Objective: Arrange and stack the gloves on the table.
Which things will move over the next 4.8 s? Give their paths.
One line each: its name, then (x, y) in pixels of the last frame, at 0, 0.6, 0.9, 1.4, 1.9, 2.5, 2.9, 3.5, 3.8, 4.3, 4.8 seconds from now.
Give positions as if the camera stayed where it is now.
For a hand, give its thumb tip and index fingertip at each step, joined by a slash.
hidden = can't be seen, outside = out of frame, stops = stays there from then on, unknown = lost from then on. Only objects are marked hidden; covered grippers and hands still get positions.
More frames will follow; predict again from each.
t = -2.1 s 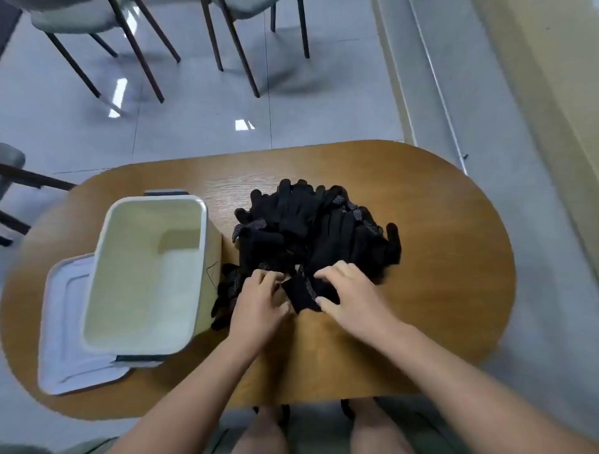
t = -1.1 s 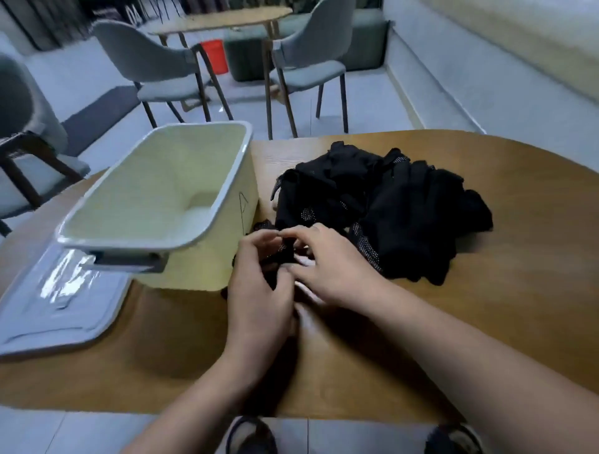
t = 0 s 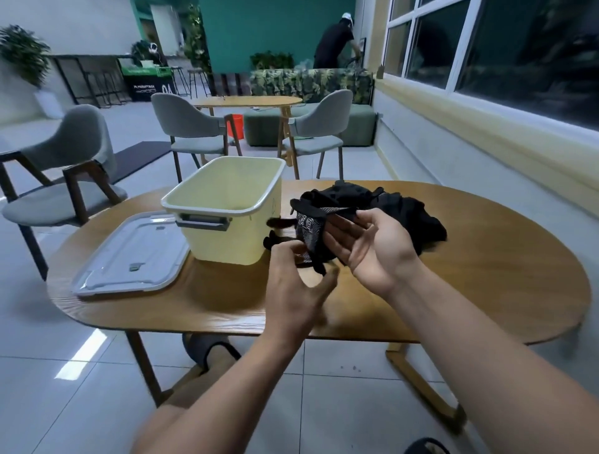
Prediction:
black dotted work glove: (314, 229) (312, 266) (356, 258) (419, 297) (473, 396) (486, 445) (494, 414) (499, 417) (498, 421) outside outside
black dotted work glove: (277, 236) (277, 236) (277, 236) (277, 236) (277, 236) (277, 236) (297, 331) (351, 393) (357, 402) (353, 453) outside
left hand: (337, 268)/(309, 248) (310, 231)/(311, 221) (364, 256)/(368, 242) (415, 337)/(429, 322) outside (397, 442)/(399, 422) (342, 384)/(336, 354) (374, 411)/(343, 416) (360, 437)/(370, 419) outside outside
right hand: (353, 216)/(334, 214) (362, 247)/(348, 259) (373, 228)/(312, 262) (421, 243)/(374, 266) (466, 317)/(431, 319) (474, 424)/(452, 388) (488, 448)/(461, 389) (489, 444)/(461, 388) (473, 442)/(448, 394) (407, 443)/(396, 421) outside

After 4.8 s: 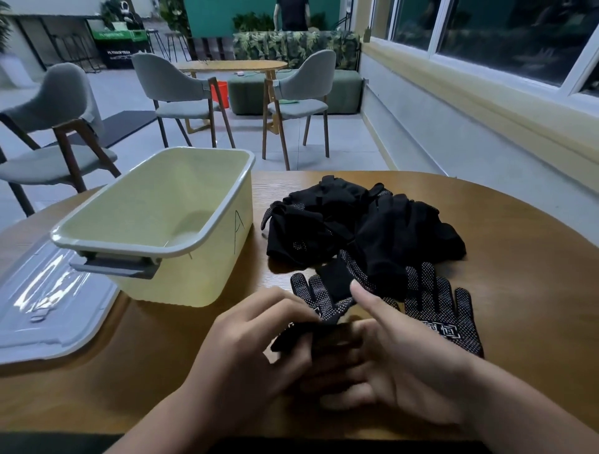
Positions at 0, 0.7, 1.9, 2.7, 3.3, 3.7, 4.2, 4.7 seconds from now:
black dotted work glove: (311, 314) (317, 348) (305, 369) (305, 369) (305, 369) (305, 369) hidden hidden
black dotted work glove: hidden hidden (357, 235) (290, 266) (333, 286) (312, 316) (305, 349) (311, 365)
black dotted work glove: hidden hidden hidden (361, 305) hidden hidden hidden (343, 279)
left hand: (306, 328)/(315, 322) (333, 411)/(334, 394) (290, 307)/(295, 288) (306, 181)/(302, 178) (325, 302)/(324, 292) (321, 373)/(327, 360) (308, 405)/(310, 396) (308, 361)/(302, 364)
right hand: (349, 285)/(302, 350) (333, 222)/(313, 230) (365, 203)/(366, 207) (381, 181)/(366, 219) (355, 197)/(283, 238) (336, 212)/(284, 249) (320, 222)/(295, 248) (355, 280)/(341, 251)

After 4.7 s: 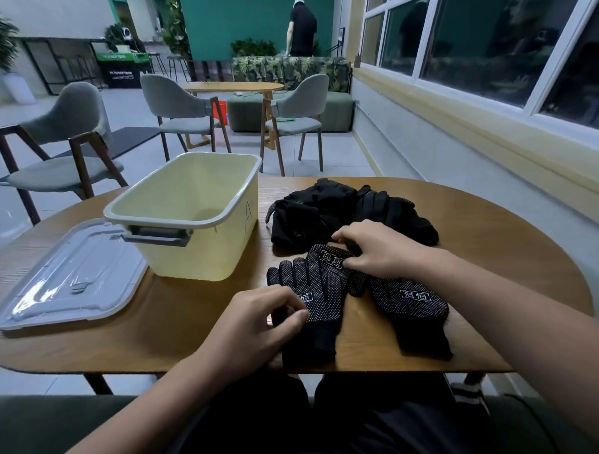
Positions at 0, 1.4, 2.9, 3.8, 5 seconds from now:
black dotted work glove: (335, 260) (335, 250) (351, 217) (427, 267) (423, 304)
left hand: (306, 313)/(302, 316) (327, 233)/(326, 214) (355, 198)/(350, 197) (420, 316)/(420, 310) (369, 266)/(372, 251)
right hand: (345, 259)/(333, 237) (328, 221)/(324, 205) (387, 221)/(354, 268) (452, 208)/(396, 229) (437, 244)/(431, 250)

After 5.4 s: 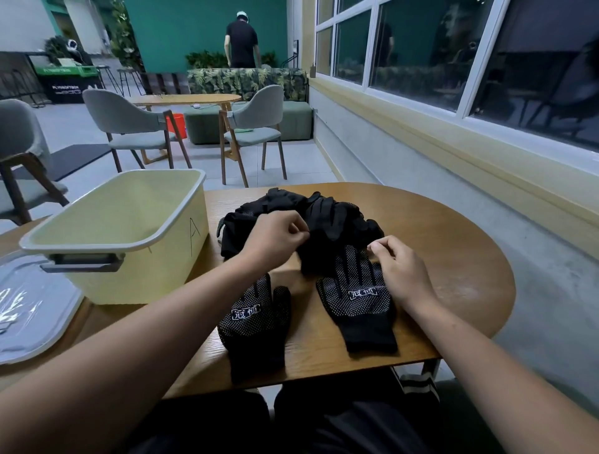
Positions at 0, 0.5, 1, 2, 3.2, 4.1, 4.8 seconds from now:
black dotted work glove: (316, 243) (299, 183) (282, 218) (351, 234) (353, 309) stops
black dotted work glove: hidden (319, 228) (319, 228) hidden (324, 237) (322, 229) (286, 234)
left hand: (306, 235)/(306, 235) (282, 160)/(280, 148) (260, 175)/(277, 169) (354, 266)/(354, 261) (317, 272)/(323, 258) (297, 214)/(297, 211) (269, 236)/(270, 231)
right hand: (376, 244)/(370, 253) (382, 239)/(373, 247) (331, 229)/(303, 251) (375, 179)/(316, 212) (381, 237)/(374, 244) (373, 234)/(361, 236) (300, 199)/(252, 237)

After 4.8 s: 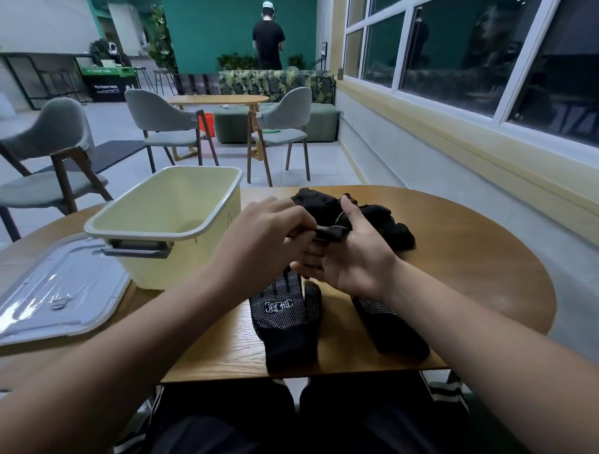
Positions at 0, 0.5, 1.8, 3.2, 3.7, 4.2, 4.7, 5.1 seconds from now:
black dotted work glove: (326, 232) (289, 274) (282, 314) stops
black dotted work glove: hidden hidden hidden (282, 214) (255, 211) (253, 211) (279, 226) (283, 269)
black work glove: hidden hidden (285, 245) (310, 183) (304, 197) (292, 225) hidden hidden
left hand: (310, 234)/(311, 228) (290, 315)/(293, 311) (244, 298)/(246, 300) (283, 251)/(265, 227) (257, 226)/(251, 223) (257, 196)/(257, 177) (288, 232)/(291, 220) (300, 316)/(305, 306)
right hand: (338, 199)/(289, 234) (303, 212)/(268, 241) (285, 237)/(286, 235) (318, 126)/(316, 136) (332, 170)/(329, 177) (321, 178)/(314, 191) (300, 178)/(252, 231) (295, 197)/(252, 244)

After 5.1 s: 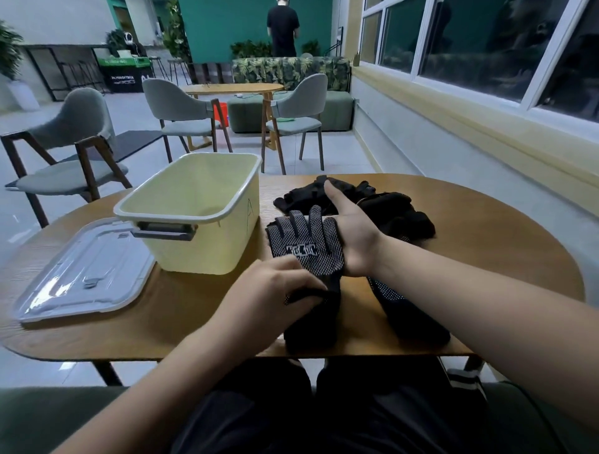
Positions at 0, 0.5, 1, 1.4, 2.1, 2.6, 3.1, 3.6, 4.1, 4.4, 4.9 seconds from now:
black dotted work glove: (307, 251) (304, 287) (308, 297) stops
black dotted work glove: hidden hidden (320, 244) (321, 227) (304, 211) (327, 234) (325, 211) (401, 225) (412, 279) (410, 283) (410, 289)
left hand: (322, 298)/(327, 289) (327, 324)/(326, 322) (286, 285)/(290, 288) (279, 285)/(284, 288) (276, 209)/(282, 208) (309, 212)/(313, 195) (331, 176)/(324, 190) (405, 245)/(403, 236) (428, 321)/(427, 313) (437, 318)/(428, 309) (324, 220)/(328, 212)
right hand: (317, 182)/(273, 228) (309, 197)/(297, 210) (324, 245)/(311, 235) (320, 202)/(319, 198) (323, 179)/(320, 176) (325, 191)/(324, 193) (359, 183)/(318, 240) (429, 173)/(361, 205) (435, 207)/(409, 225) (438, 227)/(425, 233) (441, 236)/(432, 241)

